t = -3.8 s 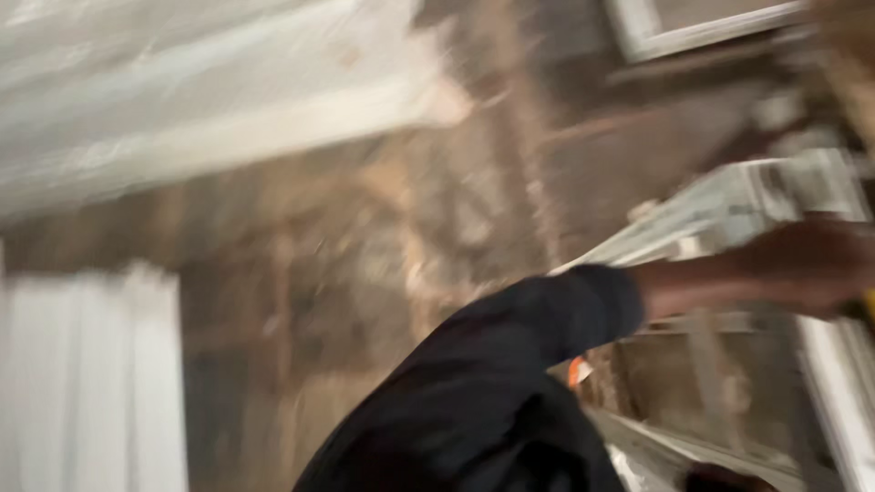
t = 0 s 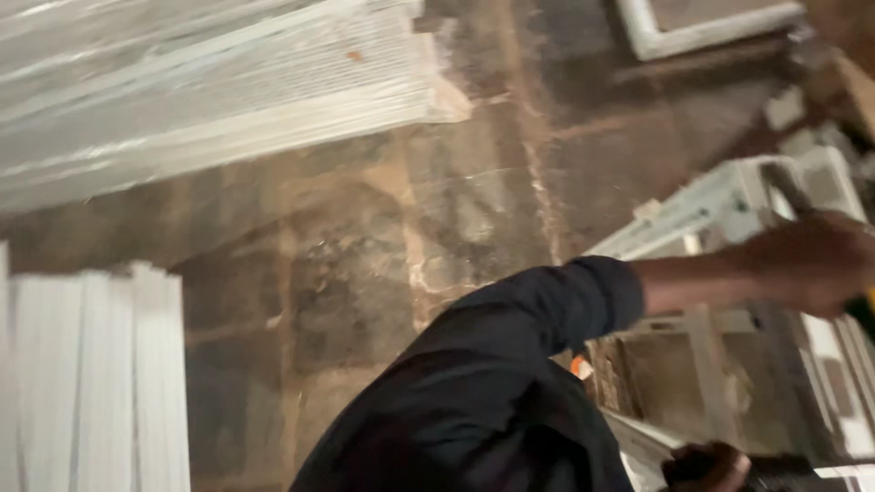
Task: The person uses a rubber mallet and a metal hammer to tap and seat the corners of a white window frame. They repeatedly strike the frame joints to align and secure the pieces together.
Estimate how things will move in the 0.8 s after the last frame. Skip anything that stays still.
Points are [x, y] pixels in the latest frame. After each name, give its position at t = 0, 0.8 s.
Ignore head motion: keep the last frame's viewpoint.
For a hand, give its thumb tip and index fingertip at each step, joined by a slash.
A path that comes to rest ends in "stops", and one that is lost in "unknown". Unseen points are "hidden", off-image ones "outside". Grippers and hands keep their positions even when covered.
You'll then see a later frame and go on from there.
mallet with black grip and metal shaft: [786, 473] outside
right hand: [734, 436]/[777, 448] [760, 491]/outside

